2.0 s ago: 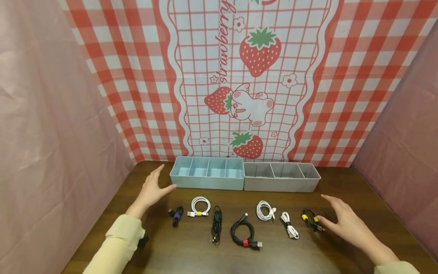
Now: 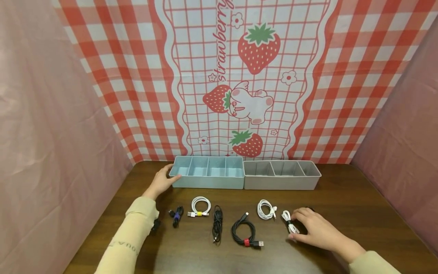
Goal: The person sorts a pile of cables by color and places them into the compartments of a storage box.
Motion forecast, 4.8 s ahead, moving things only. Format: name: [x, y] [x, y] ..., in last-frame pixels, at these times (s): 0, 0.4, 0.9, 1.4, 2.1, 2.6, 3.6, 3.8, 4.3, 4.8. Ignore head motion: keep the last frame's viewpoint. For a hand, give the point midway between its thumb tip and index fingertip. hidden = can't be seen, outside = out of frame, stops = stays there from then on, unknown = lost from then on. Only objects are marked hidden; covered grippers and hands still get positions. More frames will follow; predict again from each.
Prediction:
white cable with black tie: [289, 223] [289, 221] [291, 221] [292, 222] [293, 221] [290, 220] [296, 199] [298, 194] [306, 174] [309, 164]
right hand: [292, 227] [294, 227] [300, 225] [301, 223] [303, 222] [300, 220] [305, 199] [308, 192] [315, 174] [319, 165]

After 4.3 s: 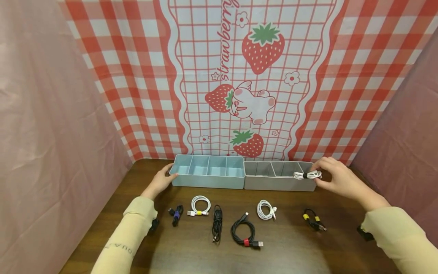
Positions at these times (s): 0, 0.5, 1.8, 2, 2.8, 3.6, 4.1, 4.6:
white cable with black tie: [307, 175] [310, 165] [312, 164] [311, 165] [313, 169] [314, 174] [314, 173] hidden
right hand: [316, 176] [320, 167] [319, 163] [319, 165] [321, 169] [319, 173] [318, 172] [316, 171]

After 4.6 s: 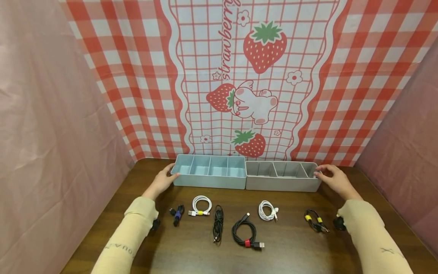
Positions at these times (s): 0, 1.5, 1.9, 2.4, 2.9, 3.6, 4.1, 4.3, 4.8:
right hand: [319, 171] [320, 162] [315, 165] [307, 177] [294, 191] [279, 208] [276, 213] stops

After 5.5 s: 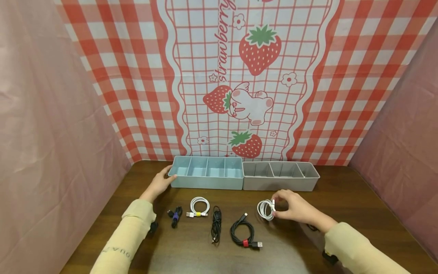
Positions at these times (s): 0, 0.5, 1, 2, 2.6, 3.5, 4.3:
coiled white cable: [266, 209] [270, 198] [275, 189] [289, 164] [292, 161] [293, 169] [293, 172]
right hand: [276, 206] [280, 196] [286, 187] [301, 163] [303, 160] [303, 169] [303, 172]

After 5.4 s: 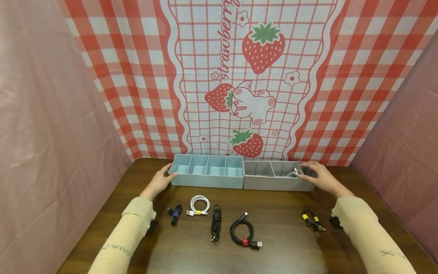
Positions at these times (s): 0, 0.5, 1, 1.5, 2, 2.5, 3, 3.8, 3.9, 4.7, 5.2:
right hand: [303, 170] [304, 168] [304, 164] [301, 159] [298, 154] [291, 152] [278, 153] [255, 158] [251, 160] [231, 174] [221, 182]

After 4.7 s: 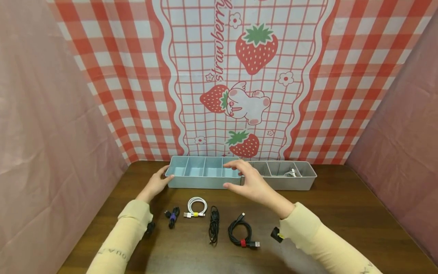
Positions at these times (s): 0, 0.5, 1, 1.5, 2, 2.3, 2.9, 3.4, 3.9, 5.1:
right hand: [228, 175] [218, 183] [210, 189] [207, 195] [207, 203] [207, 206] [206, 208] [206, 208] [203, 208] [210, 202]

